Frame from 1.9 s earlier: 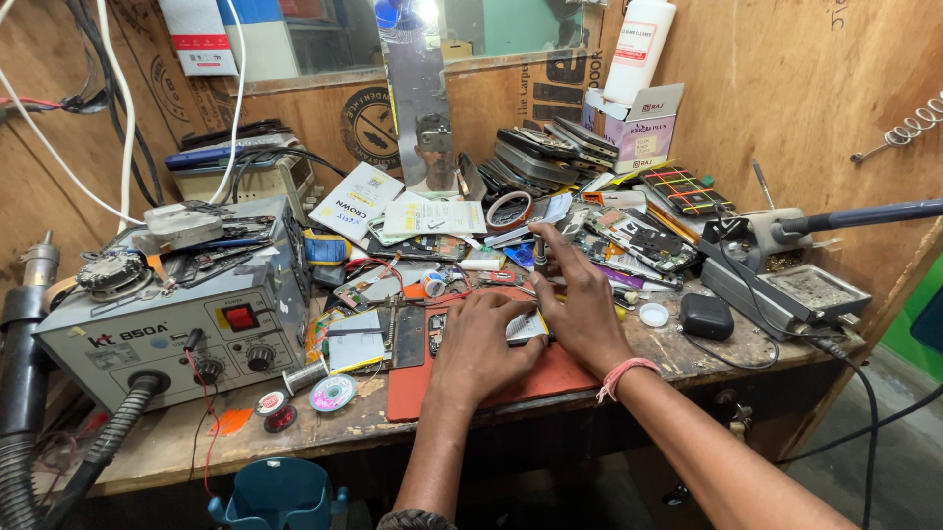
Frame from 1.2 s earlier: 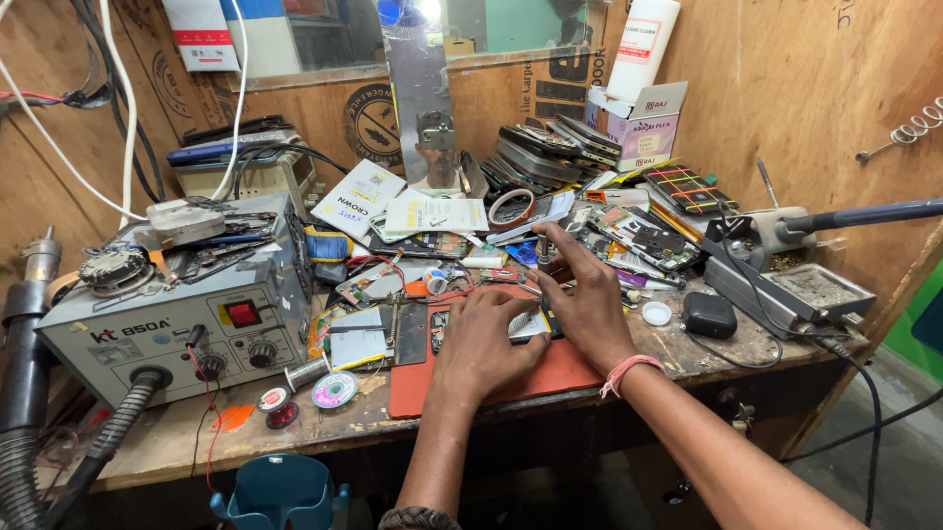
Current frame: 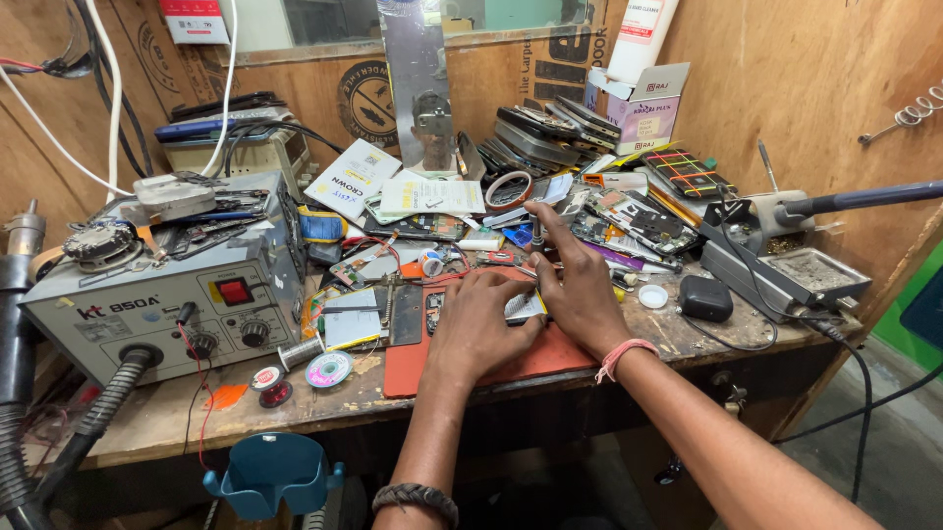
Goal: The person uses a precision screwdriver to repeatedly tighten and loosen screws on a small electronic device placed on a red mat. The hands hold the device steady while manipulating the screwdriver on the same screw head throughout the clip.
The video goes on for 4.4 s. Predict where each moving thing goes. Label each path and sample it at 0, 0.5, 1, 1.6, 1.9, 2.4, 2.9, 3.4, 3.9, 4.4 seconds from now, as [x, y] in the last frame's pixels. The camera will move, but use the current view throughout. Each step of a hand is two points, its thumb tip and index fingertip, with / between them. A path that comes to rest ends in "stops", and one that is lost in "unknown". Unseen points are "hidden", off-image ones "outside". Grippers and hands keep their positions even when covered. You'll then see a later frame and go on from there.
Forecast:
silver precision screwdriver: [536, 241] [540, 239] [540, 243] [544, 241] [547, 241] [544, 241] [557, 237] [547, 246] [543, 244] [470, 252]
left hand: [537, 326]/[526, 289] [539, 324]/[526, 288] [539, 323]/[528, 291] [539, 324]/[527, 290] [538, 321]/[528, 289] [539, 324]/[527, 290] [501, 273]/[495, 259] [343, 267]/[398, 231] [338, 268]/[402, 232] [311, 288]/[334, 240]
right hand: [534, 259]/[531, 202] [535, 250]/[537, 199] [530, 251]/[532, 204] [536, 249]/[541, 203] [534, 252]/[545, 204] [538, 251]/[544, 198] [548, 251]/[570, 196] [536, 255]/[548, 228] [537, 250]/[542, 216] [454, 261]/[466, 245]

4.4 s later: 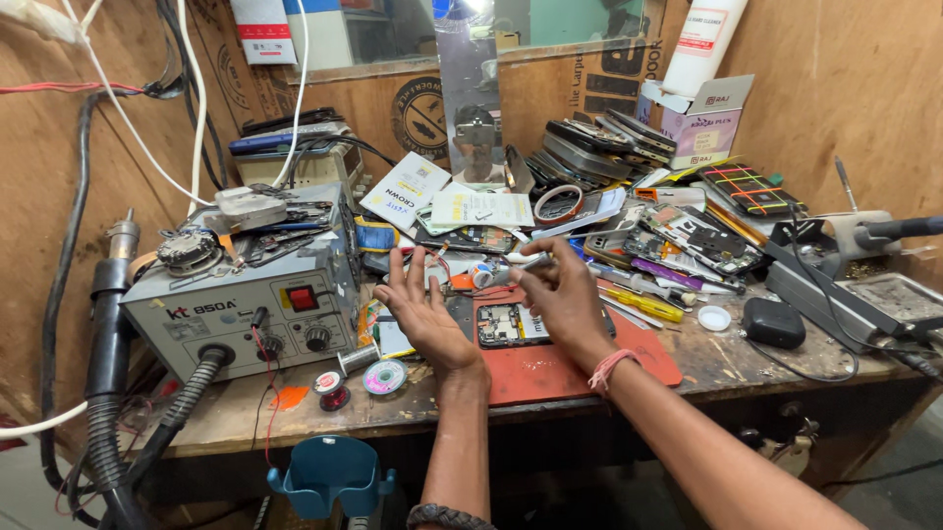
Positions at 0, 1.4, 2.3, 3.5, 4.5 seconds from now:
silver precision screwdriver: [528, 266] [545, 262] [633, 276] [646, 282] [641, 287]
left hand: [377, 297]/[396, 250] [482, 258]/[475, 242] [597, 343]/[577, 286] [581, 343]/[576, 288] [583, 340]/[576, 292]
right hand: [511, 275]/[523, 259] [563, 260]/[570, 245] [636, 265]/[655, 245] [646, 276]/[662, 250] [643, 280]/[658, 250]

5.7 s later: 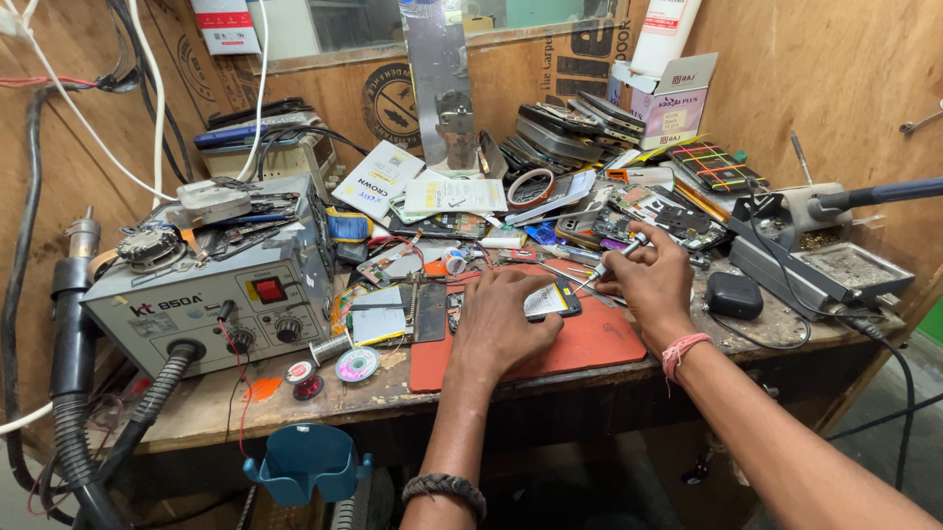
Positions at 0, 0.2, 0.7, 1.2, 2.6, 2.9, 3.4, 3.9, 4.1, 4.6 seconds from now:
silver precision screwdriver: [610, 262] [609, 261] [604, 249] [579, 247] stops
right hand: [608, 257]/[626, 225] [606, 252]/[626, 217] [598, 253]/[615, 208] [571, 261]/[571, 206] [571, 263]/[577, 209] [572, 258]/[571, 209] [580, 255]/[576, 209] [580, 253]/[578, 200] [581, 257]/[578, 201] [574, 260]/[579, 204]

